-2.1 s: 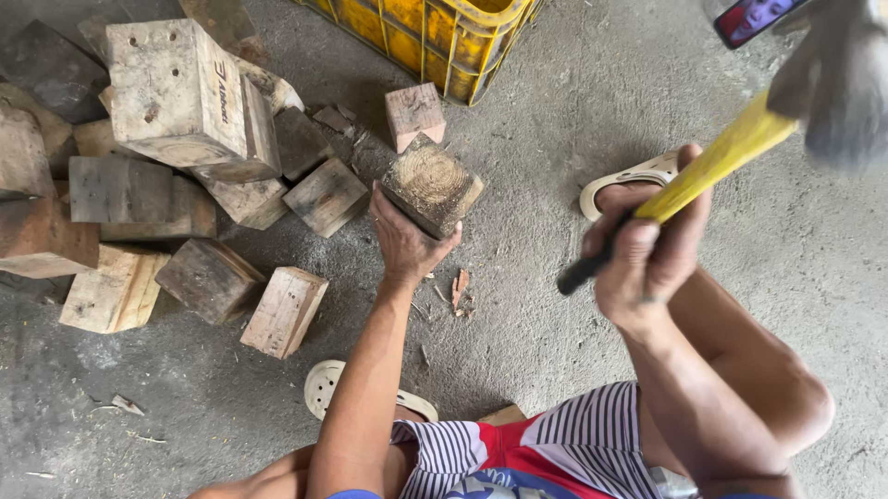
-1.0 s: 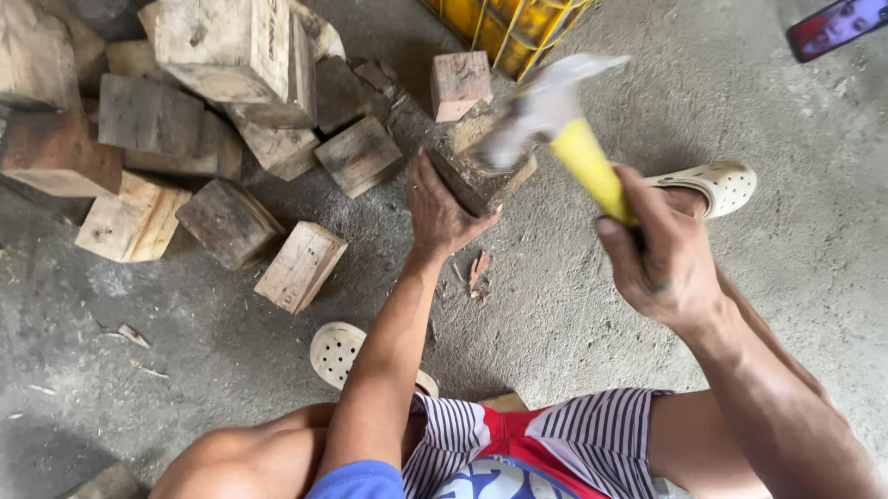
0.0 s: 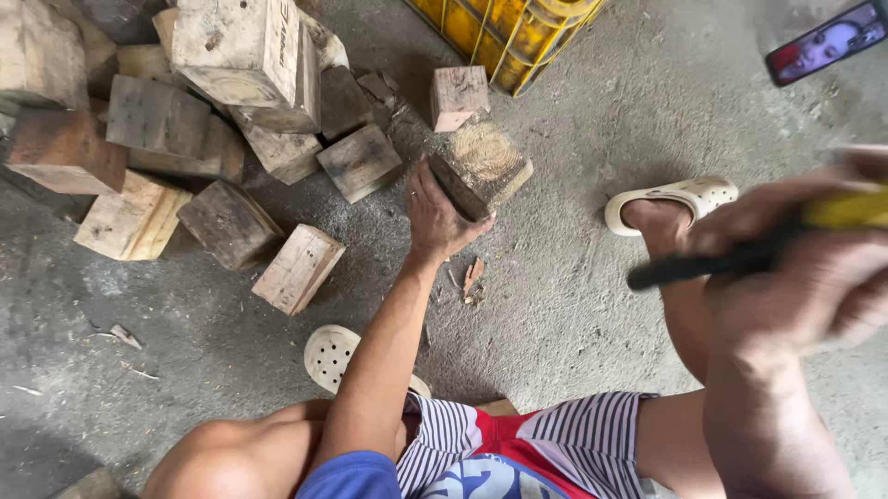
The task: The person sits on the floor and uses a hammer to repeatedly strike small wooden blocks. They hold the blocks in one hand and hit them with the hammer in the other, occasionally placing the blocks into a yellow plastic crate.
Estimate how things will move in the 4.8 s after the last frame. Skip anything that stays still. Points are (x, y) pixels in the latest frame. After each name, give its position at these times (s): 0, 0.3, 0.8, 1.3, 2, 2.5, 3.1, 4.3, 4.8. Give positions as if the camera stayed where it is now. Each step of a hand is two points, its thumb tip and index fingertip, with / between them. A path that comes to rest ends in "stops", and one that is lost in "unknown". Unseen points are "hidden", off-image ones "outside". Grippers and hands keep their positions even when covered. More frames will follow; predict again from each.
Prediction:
yellow-handled claw hammer: (846, 211) (544, 193) (773, 206) (549, 191) (538, 204) (815, 226) (781, 264) (552, 251) (845, 283)
right hand: (812, 236)/(725, 225) (548, 231)/(564, 222) (605, 219)/(605, 219) (539, 247)/(549, 233) (546, 255)/(562, 238) (590, 230)/(598, 213) (836, 232)/(845, 224) (572, 295)/(584, 288) (818, 255)/(812, 267)

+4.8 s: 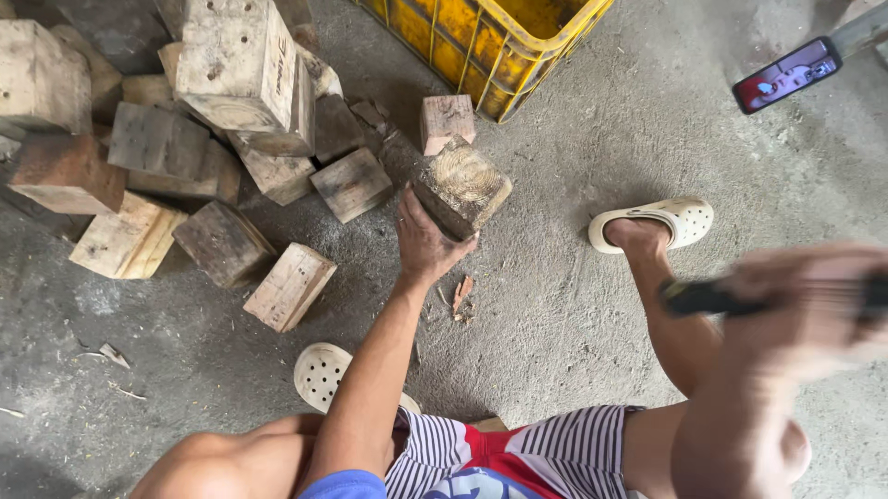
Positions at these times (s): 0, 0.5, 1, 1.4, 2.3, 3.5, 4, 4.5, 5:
yellow-handled claw hammer: (805, 295) (619, 206) (585, 205) (526, 233) (824, 249) (553, 217) (821, 177) (561, 188) (505, 290)
pale wooden block with oval stamp: (461, 189) (457, 189) (466, 198) (432, 191) (468, 190) (477, 193) (485, 189) (479, 190) (487, 183)
left hand: (478, 238)/(412, 184) (477, 238)/(408, 183) (477, 248)/(416, 189) (456, 250)/(393, 199) (476, 243)/(418, 181) (493, 247)/(433, 181) (490, 247)/(428, 181) (490, 251)/(428, 186) (509, 220)/(449, 144)
right hand: (779, 269)/(775, 281) (606, 260)/(622, 255) (581, 270)/(592, 248) (571, 291)/(569, 271) (735, 234)/(734, 247) (604, 266)/(626, 251) (711, 255)/(716, 250) (571, 263)/(590, 254) (517, 349)/(525, 320)

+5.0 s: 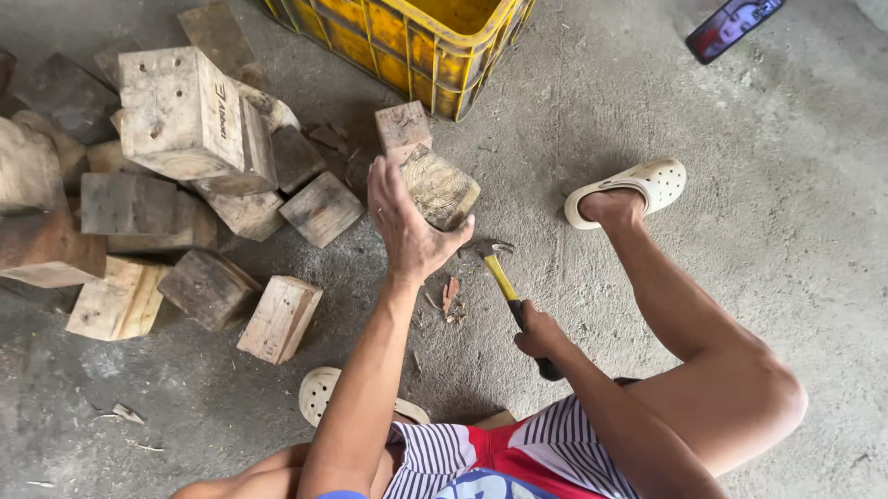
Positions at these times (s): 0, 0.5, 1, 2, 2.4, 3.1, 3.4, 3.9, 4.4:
yellow-handled claw hammer: (502, 281) (494, 278) (501, 276) (503, 281) (503, 282) (681, 196) (517, 203) (589, 219) (693, 189)
pale wooden block with oval stamp: (438, 190) (438, 186) (432, 178) (406, 151) (428, 207) (435, 204) (435, 199) (440, 206) (445, 204)
left hand: (471, 219)/(391, 162) (449, 222)/(397, 137) (439, 228)/(364, 187) (419, 200)/(378, 144) (414, 276)/(407, 227) (463, 253)/(380, 221) (463, 255)/(379, 221) (464, 257)/(383, 221) (468, 257)/(387, 219)
right hand: (524, 336)/(528, 307) (513, 337)/(520, 306) (519, 334)/(524, 310) (516, 333)/(527, 316) (514, 333)/(526, 316) (706, 199)/(690, 213) (546, 267)/(559, 255) (589, 246)/(595, 236) (731, 162)/(718, 181)

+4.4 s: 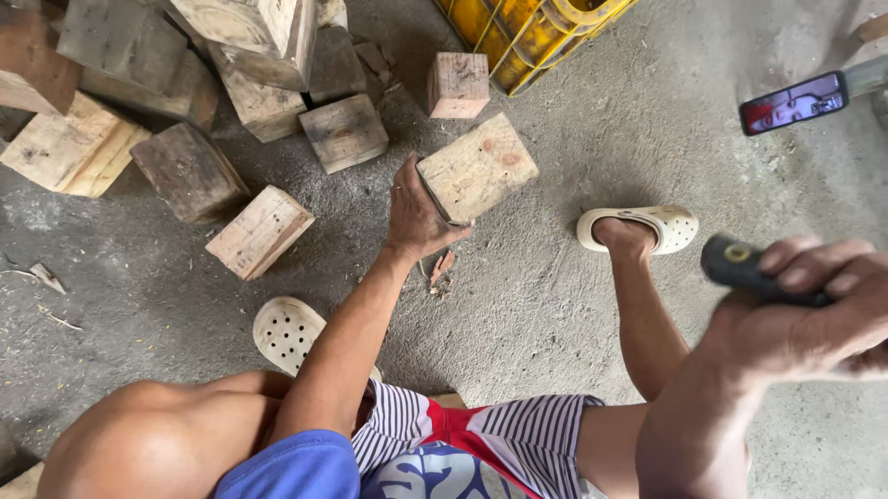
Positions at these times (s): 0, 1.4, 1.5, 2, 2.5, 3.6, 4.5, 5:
yellow-handled claw hammer: (770, 273) (826, 311) (783, 313) (791, 341) (568, 201) (616, 205) (569, 218) (563, 234)
pale wooden block with oval stamp: (477, 169) (480, 167) (483, 166) (485, 168) (482, 155) (477, 156) (436, 117) (437, 117)
left hand: (471, 231)/(414, 156) (468, 233)/(419, 152) (469, 233)/(419, 152) (469, 234)/(423, 151) (468, 222)/(417, 140) (465, 218)/(425, 124) (442, 190)/(384, 116) (434, 168)/(392, 128)
right hand: (824, 266)/(797, 276) (872, 313)/(818, 302) (690, 289)/(691, 284) (785, 311)/(784, 314) (531, 293)/(552, 297) (567, 294)/(580, 291) (521, 312)/(538, 303) (529, 285)/(539, 280)

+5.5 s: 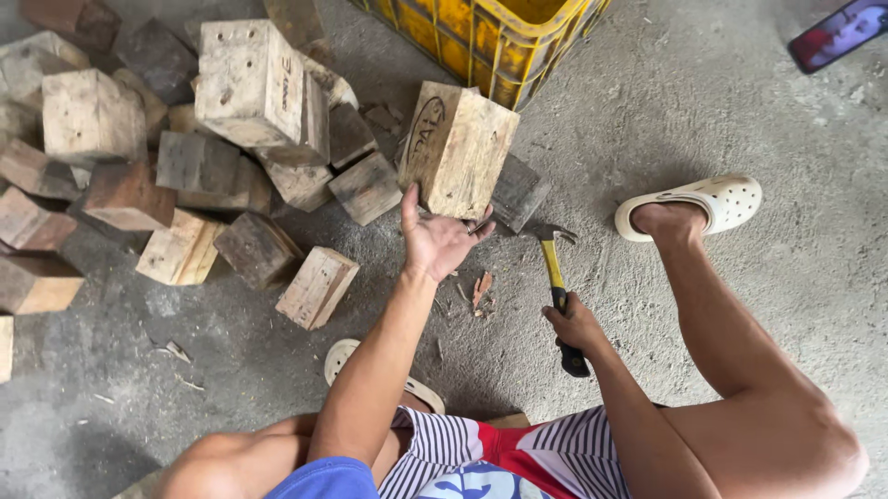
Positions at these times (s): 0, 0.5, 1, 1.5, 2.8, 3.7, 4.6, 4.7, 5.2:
yellow-handled claw hammer: (554, 269) (556, 270) (537, 270) (502, 291) (619, 168) (590, 261) (564, 277) (564, 273) (567, 271)
pale wooden block with oval stamp: (457, 150) (472, 186) (424, 165) (496, 174) (493, 174) (477, 178) (525, 221) (522, 205) (493, 183)
dark grey block: (518, 193) (518, 193) (499, 188) hidden hidden hidden hidden hidden hidden
left hand: (412, 190)/(463, 181) (490, 236)/(419, 196) (431, 198)/(365, 184) (503, 229)/(430, 178) (513, 234)/(434, 188) (490, 229)/(418, 181) (453, 254)/(485, 154) (453, 247)/(481, 151) (490, 237)/(441, 168)
right hand: (544, 309)/(559, 309) (545, 312)/(558, 311) (519, 308)/(529, 305) (510, 331)/(517, 324) (588, 255)/(600, 234) (563, 316)/(573, 313) stops

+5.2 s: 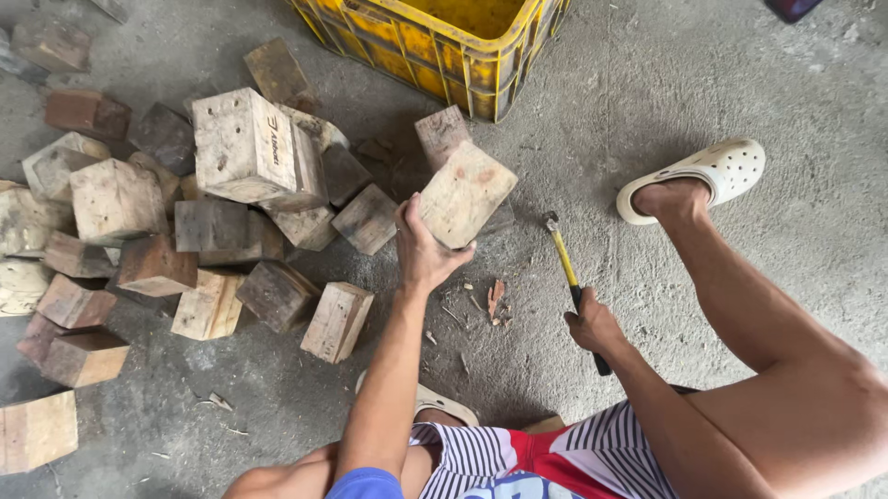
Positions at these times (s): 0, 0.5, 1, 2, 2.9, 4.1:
yellow-handled claw hammer: (566, 263) (566, 262) (562, 266) (591, 200) (806, 130) (554, 180)
pale wooden block with oval stamp: (465, 194) (477, 178) (483, 182) (487, 169) (486, 167) (474, 157)
left hand: (473, 245)/(412, 190) (500, 222)/(440, 146) (507, 231)/(429, 170) (526, 216)/(438, 175) (523, 215)/(432, 171) (515, 216)/(428, 162)
right hand: (569, 314)/(583, 305) (570, 316)/(586, 306) (566, 320)/(580, 310) (616, 253)/(632, 247) (703, 206)/(712, 186) (593, 248)/(614, 235)

